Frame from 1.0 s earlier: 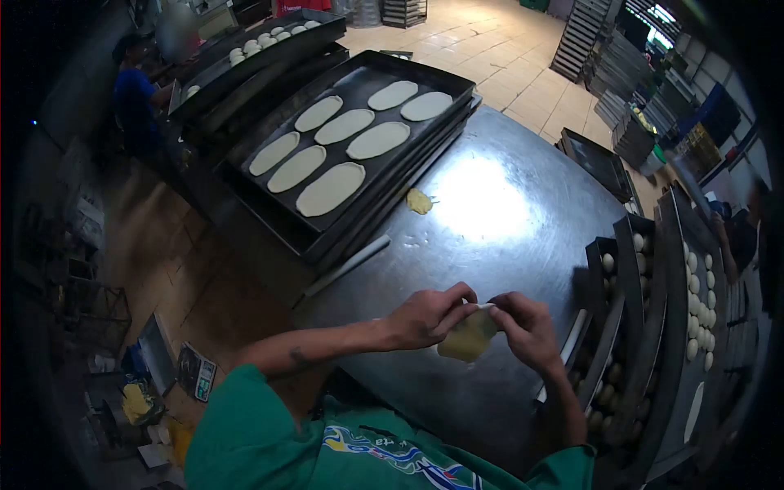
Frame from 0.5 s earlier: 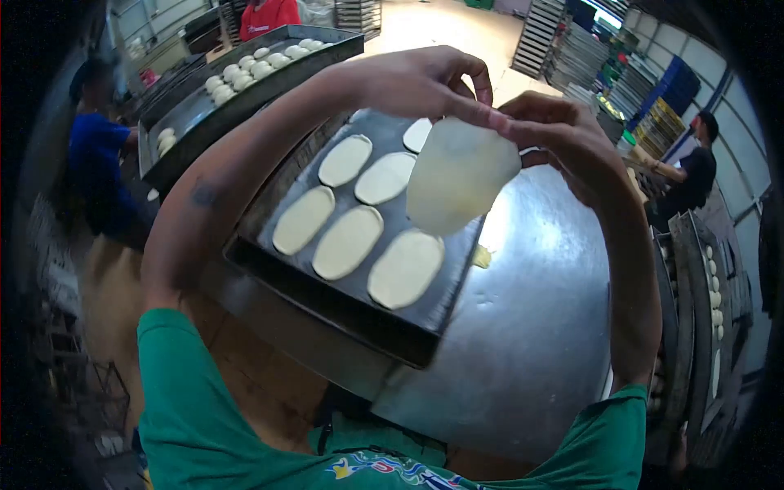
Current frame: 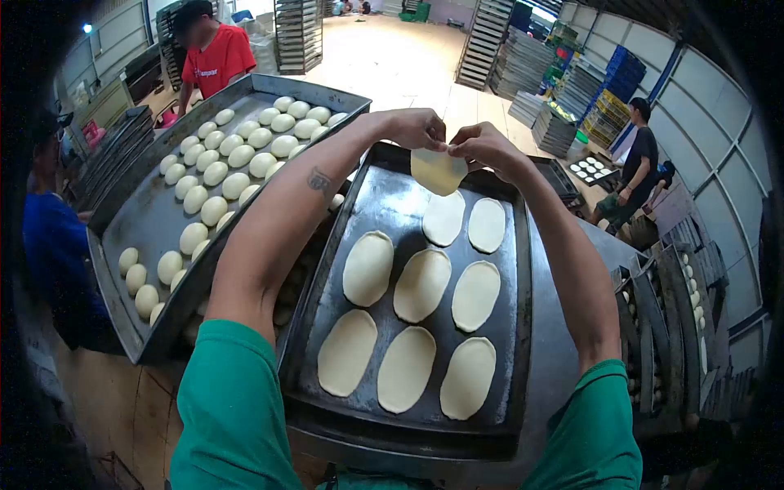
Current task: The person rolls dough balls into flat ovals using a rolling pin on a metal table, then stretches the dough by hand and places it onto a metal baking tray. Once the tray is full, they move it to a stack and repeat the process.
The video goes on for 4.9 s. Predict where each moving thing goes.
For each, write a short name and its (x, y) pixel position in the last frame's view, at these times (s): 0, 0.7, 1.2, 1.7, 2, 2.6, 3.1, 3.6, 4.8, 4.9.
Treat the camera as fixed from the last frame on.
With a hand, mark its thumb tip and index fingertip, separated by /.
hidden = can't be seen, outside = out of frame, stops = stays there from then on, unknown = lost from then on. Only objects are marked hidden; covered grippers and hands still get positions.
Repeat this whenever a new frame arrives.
flat oval of dough: (437, 170) (391, 206) (390, 201) (390, 201) (390, 201) (390, 201) (390, 201) (390, 201) hidden hidden
white rolling pin: (499, 426) (499, 426) (499, 426) (499, 426) (499, 426) (497, 473) outside outside (120, 480) (105, 462)
left hand: (446, 150)/(439, 147) (394, 174)/(395, 170) (439, 214)/(440, 212) (571, 410)/(573, 391) outside outside outside outside (124, 478)/(127, 478) (110, 460)/(112, 461)
right hand: (451, 149)/(451, 152) (414, 175)/(416, 172) (584, 347)/(589, 351) (587, 395)/(600, 388) (549, 403)/(555, 388) (498, 465)/(491, 463) (532, 435)/(549, 423) (488, 442)/(493, 435) (140, 426)/(145, 419) (125, 415)/(130, 409)

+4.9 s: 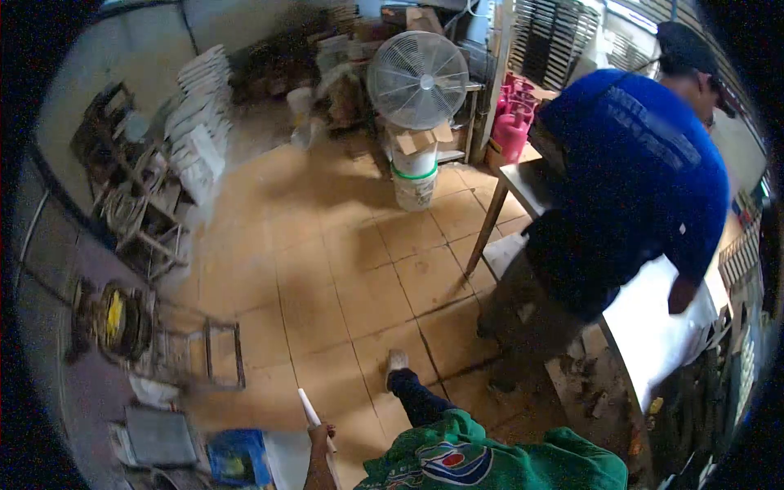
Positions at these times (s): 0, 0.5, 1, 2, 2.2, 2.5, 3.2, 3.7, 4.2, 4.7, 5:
white rolling pin: (316, 420) (339, 263) (434, 141) (543, 116) (574, 116) (606, 137) (653, 178) (700, 216) (713, 246) (735, 313) hidden
left hand: (326, 420)/(329, 421) (341, 291)/(341, 294) (428, 169)/(425, 170) (532, 132)/(528, 132) (562, 133)/(561, 134) (594, 152)/(591, 153) (642, 192)/(641, 192) (689, 228)/(687, 229) (697, 260)/(698, 260) (723, 319)/(723, 318) (740, 370)/(739, 369)
right hand: (474, 415)/(481, 409) (444, 306)/(452, 309) (455, 228)/(462, 238) (534, 155)/(536, 164) (545, 149)/(546, 157) (575, 150)/(575, 157) (640, 195)/(639, 202) (683, 244)/(682, 251) (705, 286)/(702, 292) (714, 325)/(712, 327) (727, 354)/(727, 355)

